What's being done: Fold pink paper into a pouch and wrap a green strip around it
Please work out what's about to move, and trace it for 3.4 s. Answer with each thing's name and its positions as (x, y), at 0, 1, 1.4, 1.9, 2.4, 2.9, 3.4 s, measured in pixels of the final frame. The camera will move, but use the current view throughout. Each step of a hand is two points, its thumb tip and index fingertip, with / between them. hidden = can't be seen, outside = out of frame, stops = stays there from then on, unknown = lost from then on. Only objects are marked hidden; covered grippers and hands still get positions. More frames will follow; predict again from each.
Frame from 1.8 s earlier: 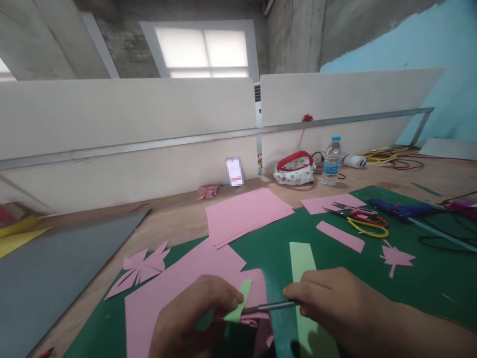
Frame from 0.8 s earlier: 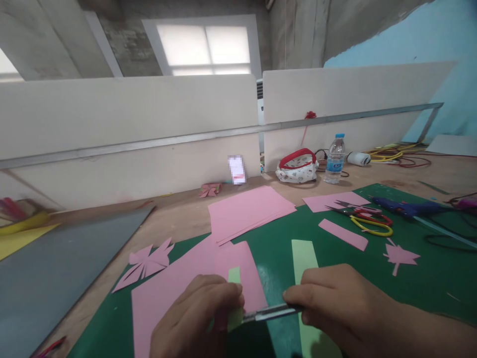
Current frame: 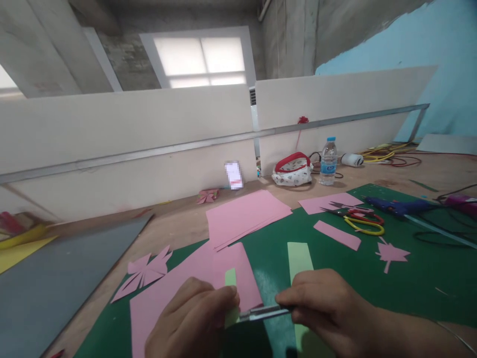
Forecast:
folded pink paper pouch: hidden (238, 295) (204, 306) (229, 331) (232, 309) (237, 334) (243, 324)
narrow green paper strip: hidden (228, 293) (218, 299) (234, 298) (212, 289) (214, 316) (225, 316)
silver craft knife: (267, 312) (288, 232) stops
right hand: (294, 316)/(277, 314) (243, 300)/(231, 301) (217, 302)/(218, 309) (235, 293)/(246, 303) (238, 278)/(232, 254) (226, 284)/(227, 284) (243, 271)/(244, 270)

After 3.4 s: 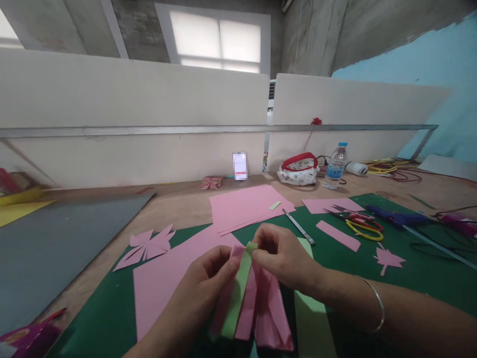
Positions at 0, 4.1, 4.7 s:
folded pink paper pouch: (255, 300) hidden (275, 267)
narrow green paper strip: (238, 291) hidden (296, 275)
blue hot glue gun: (393, 217) (390, 198) (334, 260)
right hand: (255, 254)/(257, 253) (396, 202)/(377, 218) (343, 268)/(341, 275)

